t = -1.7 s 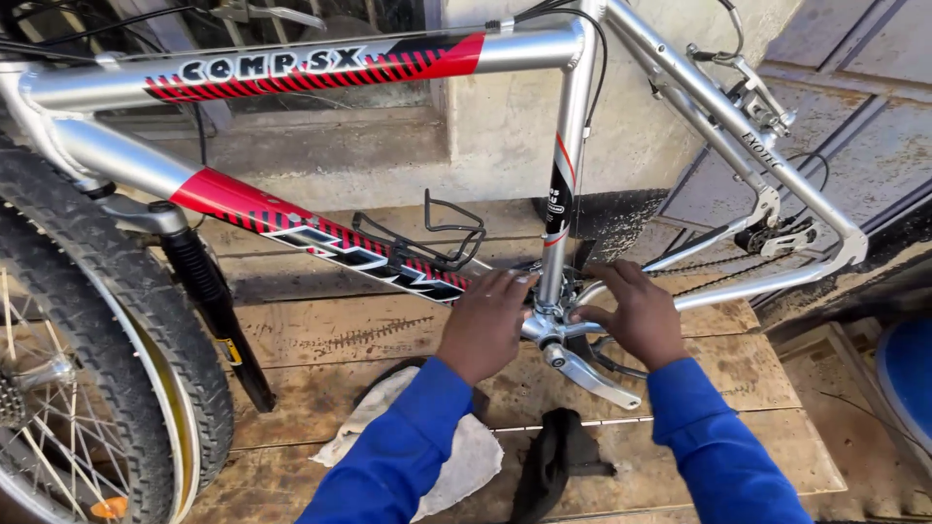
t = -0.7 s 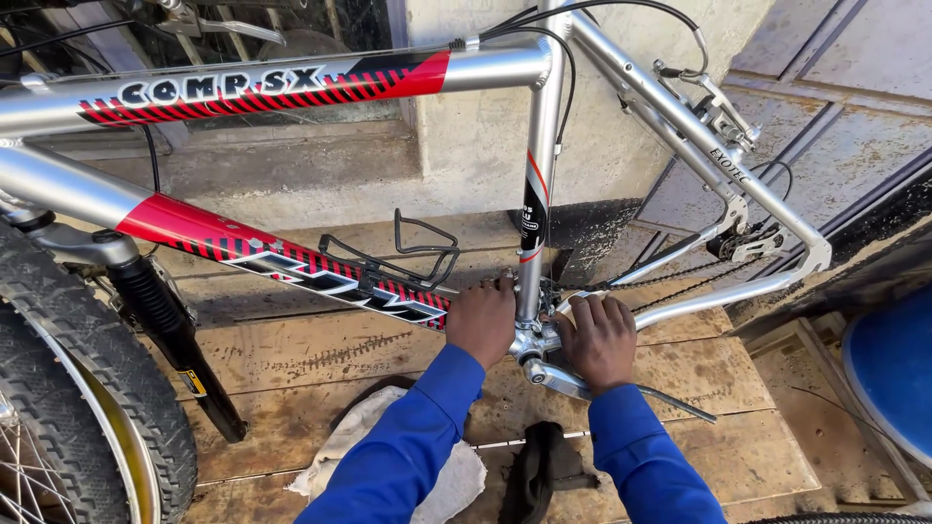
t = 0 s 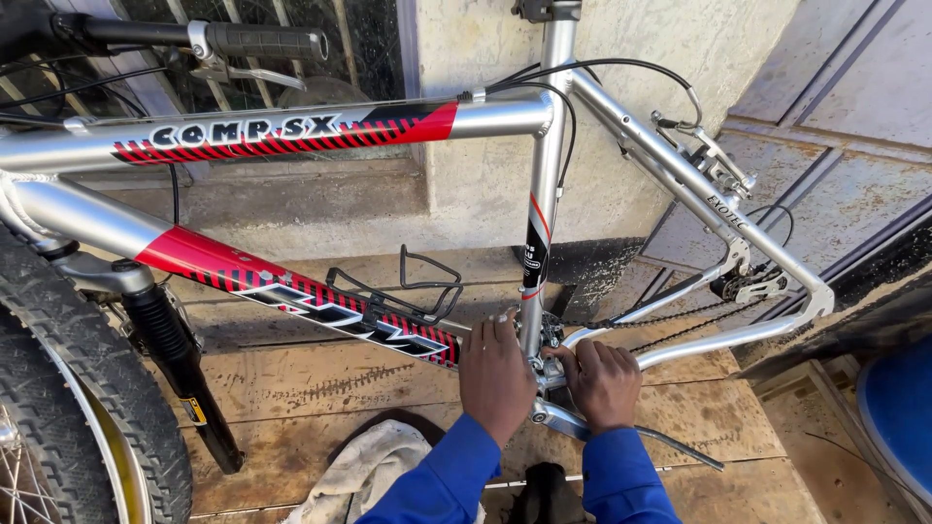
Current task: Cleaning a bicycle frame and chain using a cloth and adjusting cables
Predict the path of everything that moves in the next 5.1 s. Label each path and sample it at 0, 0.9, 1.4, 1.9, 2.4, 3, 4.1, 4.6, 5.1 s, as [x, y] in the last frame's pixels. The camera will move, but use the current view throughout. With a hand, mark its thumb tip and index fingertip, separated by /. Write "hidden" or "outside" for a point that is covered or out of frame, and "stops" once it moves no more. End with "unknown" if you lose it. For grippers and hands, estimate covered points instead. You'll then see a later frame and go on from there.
left hand: [517, 348]/[510, 316] [568, 142]/[566, 159] [559, 116]/[565, 118] [562, 151]/[553, 136] [563, 143]/[556, 124] [587, 141]/[562, 111] [568, 148]/[564, 175] [565, 137]/[559, 159] [557, 135]/[549, 154]

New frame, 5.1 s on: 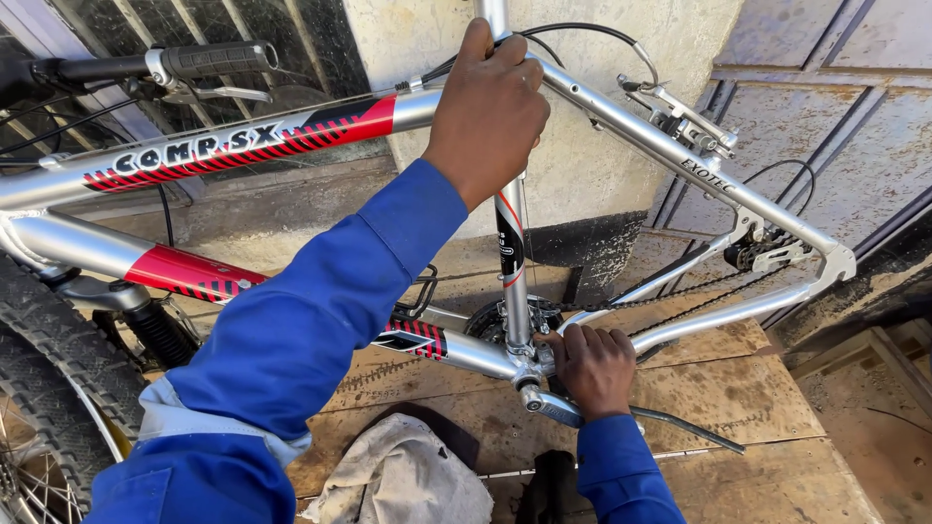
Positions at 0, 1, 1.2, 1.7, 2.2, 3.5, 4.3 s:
bicycle gear cable with black housing: [524, 80] [523, 104] [524, 106] [512, 94] [513, 78] [514, 77] [398, 89]
left hand: [521, 113]/[515, 133] [535, 144]/[528, 125] [540, 144]/[529, 123] [532, 140]/[529, 135] [514, 137]/[511, 151] [537, 136]/[538, 130] [410, 143]/[400, 107]

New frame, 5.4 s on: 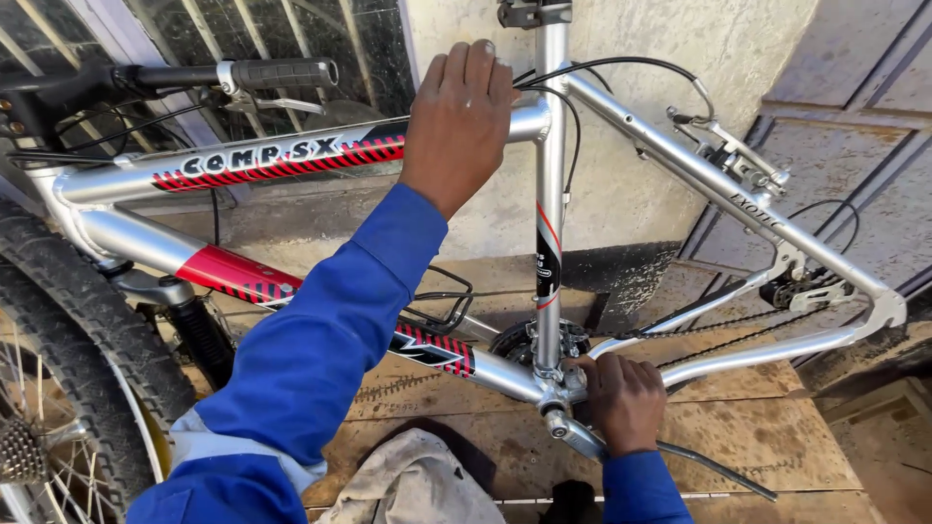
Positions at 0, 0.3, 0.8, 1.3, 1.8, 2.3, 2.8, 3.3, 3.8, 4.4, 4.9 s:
bicycle gear cable with black housing: [517, 87] [531, 84] [524, 124] [439, 131] [403, 171] [307, 224] [231, 192] [97, 144] [96, 145] [91, 166] [92, 162]
left hand: [511, 89]/[496, 77] [523, 80]/[512, 76] [516, 133]/[509, 121] [368, 172]/[370, 154] [300, 222]/[310, 205] [243, 264]/[256, 226] outside [25, 166]/[36, 144] outside/[11, 137] [9, 201]/[18, 179] [15, 200]/[23, 203]
right hand: [580, 356]/[601, 381] [584, 357]/[600, 379] [583, 362]/[603, 385] [575, 366]/[598, 382] [521, 216]/[541, 204] [352, 215]/[358, 212] [238, 212]/[246, 202] [198, 126]/[187, 132] [192, 127]/[188, 141] [190, 131]/[187, 137] [182, 135]/[175, 136]

